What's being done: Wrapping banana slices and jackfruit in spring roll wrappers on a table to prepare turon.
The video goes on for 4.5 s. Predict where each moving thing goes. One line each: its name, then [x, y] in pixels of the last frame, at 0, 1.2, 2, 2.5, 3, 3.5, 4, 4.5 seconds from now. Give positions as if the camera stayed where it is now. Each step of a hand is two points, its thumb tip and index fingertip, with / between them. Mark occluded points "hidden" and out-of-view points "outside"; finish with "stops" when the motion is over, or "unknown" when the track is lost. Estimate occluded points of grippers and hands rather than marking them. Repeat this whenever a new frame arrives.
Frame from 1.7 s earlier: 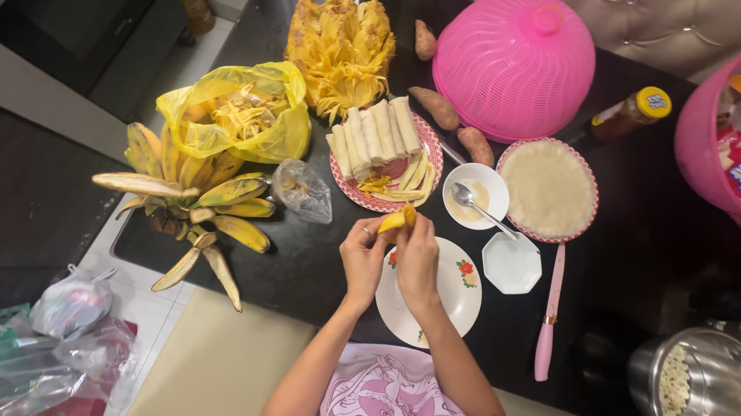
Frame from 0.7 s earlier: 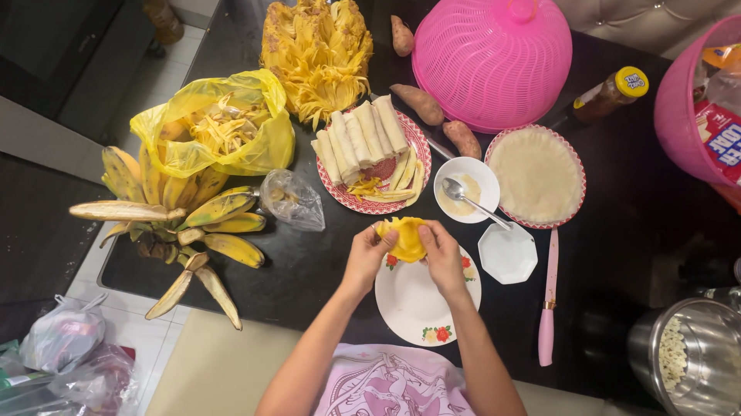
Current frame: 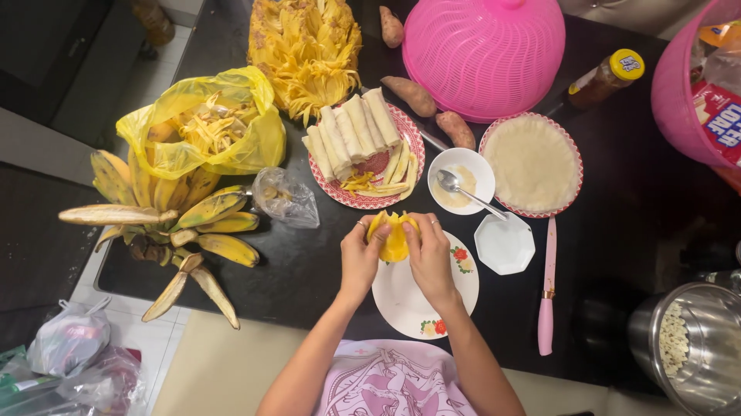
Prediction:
yellow jackfruit pod: [394, 237] [366, 238] [329, 222] [342, 221] [327, 220] [338, 215] [349, 221] [332, 209]
left hand: [385, 225]/[383, 220] [377, 229]/[374, 223] [329, 208]/[326, 209] [347, 210]/[347, 204] [327, 208]/[328, 205] [344, 202]/[340, 197] [351, 210]/[352, 203] [336, 202]/[333, 200]
right hand: [408, 224]/[407, 216] [385, 226]/[382, 223] [345, 191]/[344, 186] [356, 208]/[353, 201] [396, 178]/[393, 173] [348, 208]/[345, 199] [374, 192]/[367, 186] [350, 193]/[347, 188]

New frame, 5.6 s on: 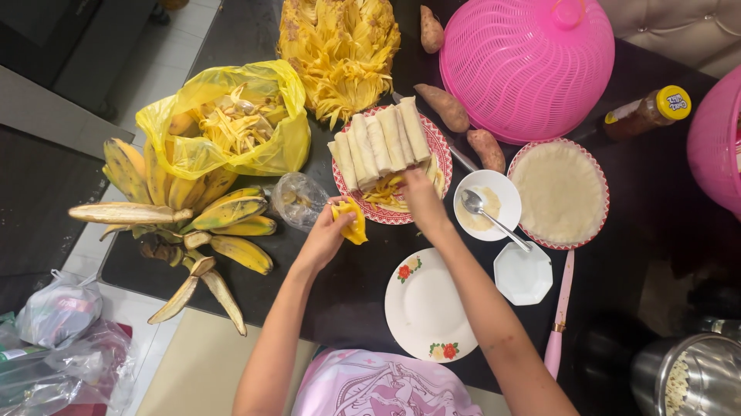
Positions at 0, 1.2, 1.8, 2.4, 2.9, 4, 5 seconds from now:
yellow jackfruit pod: [351, 221] [368, 218] [349, 216] [370, 209] [374, 211] [377, 214] [357, 211]
left hand: [354, 214]/[349, 201] [370, 213]/[369, 203] [353, 208]/[353, 202] [370, 207]/[369, 198] [375, 215]/[374, 205] [381, 210]/[377, 203] [355, 203]/[353, 200]
right hand: [404, 189]/[399, 179] [379, 214]/[376, 205] [398, 188]/[395, 175] [378, 213]/[381, 206] [388, 203]/[387, 196] [387, 214]/[387, 205] [397, 182]/[395, 172]

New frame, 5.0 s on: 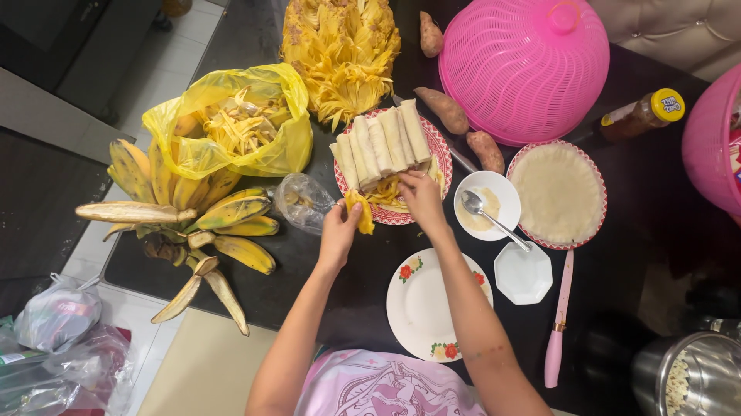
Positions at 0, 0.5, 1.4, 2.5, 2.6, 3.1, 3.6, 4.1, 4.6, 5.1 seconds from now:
yellow jackfruit pod: [360, 211] [373, 210] [352, 210] [370, 211] [372, 213] [385, 216] [368, 208] [378, 208] [380, 206] [372, 202]
left hand: [358, 203]/[356, 201] [381, 206]/[376, 203] [358, 202]/[357, 195] [375, 212]/[367, 207] [378, 213]/[372, 209] [390, 220]/[392, 215] [368, 208]/[366, 205] [387, 210]/[381, 202] [383, 208]/[381, 201] [374, 204]/[381, 208]
right hand: [400, 183]/[398, 173] [379, 215]/[383, 207] [394, 192]/[394, 186] [378, 214]/[376, 205] [382, 218]/[381, 211] [403, 202]/[401, 195] [387, 189]/[387, 182] [385, 211]/[386, 203] [385, 212]/[388, 206] [400, 195]/[398, 189]

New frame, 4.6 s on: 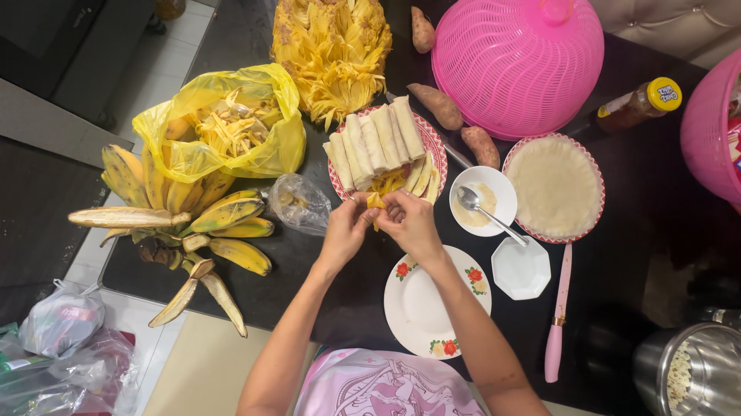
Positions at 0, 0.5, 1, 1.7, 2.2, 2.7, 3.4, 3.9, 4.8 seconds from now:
yellow jackfruit pod: [375, 206] [367, 201] [365, 194] [381, 198] [385, 209] [381, 207] hidden hidden hidden
round spring roll wrapper: [552, 187] [552, 187] [552, 187] [552, 187] [552, 187] [552, 187] [552, 187] [552, 187] [570, 196]
left hand: [378, 208]/[376, 200] [369, 204]/[376, 207] [362, 196]/[360, 191] [382, 201]/[380, 195] [384, 207]/[384, 201] [368, 195]/[371, 185] [371, 189]/[375, 185] [409, 238]/[411, 227] [422, 282]/[422, 266]
right hand: [380, 211]/[383, 205] [395, 194]/[393, 188] [374, 194]/[373, 180] [385, 203]/[387, 195] [388, 211]/[388, 205] [400, 207]/[398, 199] [406, 183]/[406, 168] [488, 206]/[487, 197] [618, 175]/[610, 177]

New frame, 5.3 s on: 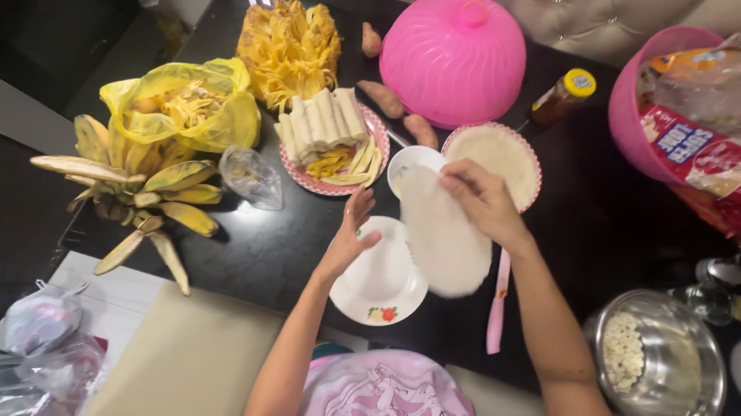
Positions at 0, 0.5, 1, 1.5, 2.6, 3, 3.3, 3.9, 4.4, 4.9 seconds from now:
white plate with flower print: [377, 270] [377, 270] [377, 270] [359, 259] [353, 251] stops
round spring roll wrapper: [446, 235] [377, 240] [378, 255] [357, 254] stops
long banana slice: [345, 180] [345, 180] [345, 180] [345, 180] [345, 180] [345, 180] [345, 180] [345, 180] [343, 180] [346, 206]
left hand: [384, 236]/[361, 187] [370, 240]/[371, 230] [342, 245]/[347, 234] [318, 244]/[310, 243] [311, 263]/[301, 255] [311, 265]/[306, 257] [312, 265]/[310, 256] [313, 254]/[312, 247] [302, 237]/[291, 226] [307, 231]/[309, 218]
right hand: [446, 181]/[438, 174] [411, 242]/[403, 228] [409, 288]/[406, 277] [393, 246]/[407, 227] [374, 201]/[370, 195] [370, 200]/[368, 199] [301, 133]/[303, 130] [381, 162]/[369, 153] [366, 195]/[359, 173] [361, 217]/[361, 209]

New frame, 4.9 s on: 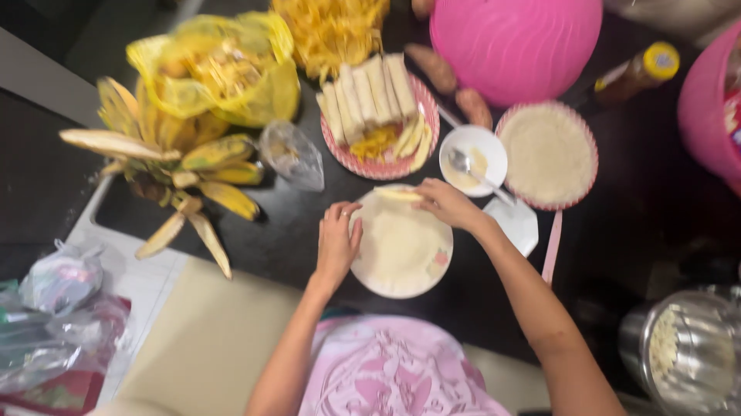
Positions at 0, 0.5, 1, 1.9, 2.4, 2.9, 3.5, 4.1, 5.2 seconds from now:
long banana slice: [399, 195] [399, 269] [407, 265] stops
thin yellow jackfruit strip: hidden hidden hidden [403, 186] [408, 258] [403, 257] [408, 251] stops
thin yellow jackfruit strip: hidden hidden hidden [399, 195] [407, 217] [405, 219] [430, 254] stops
metal spoon: [476, 173] [476, 173] [476, 173] [476, 173] [476, 173] [476, 173] [476, 173] [484, 168] [432, 246]
left hand: [358, 221]/[360, 208] [380, 271]/[382, 264] [380, 270]/[384, 256] [403, 217]/[390, 195] [389, 257]/[387, 255] [384, 257]/[395, 255] [357, 247]/[347, 230] [400, 269]/[395, 237] [387, 265]/[383, 243]
right hand: [412, 207]/[411, 197] [412, 271]/[409, 264] [397, 167]/[399, 161] [409, 187]/[406, 183] [414, 259]/[412, 251] [409, 223]/[410, 218] [439, 244]/[440, 248] [499, 181]/[501, 176] [457, 258]/[449, 251]

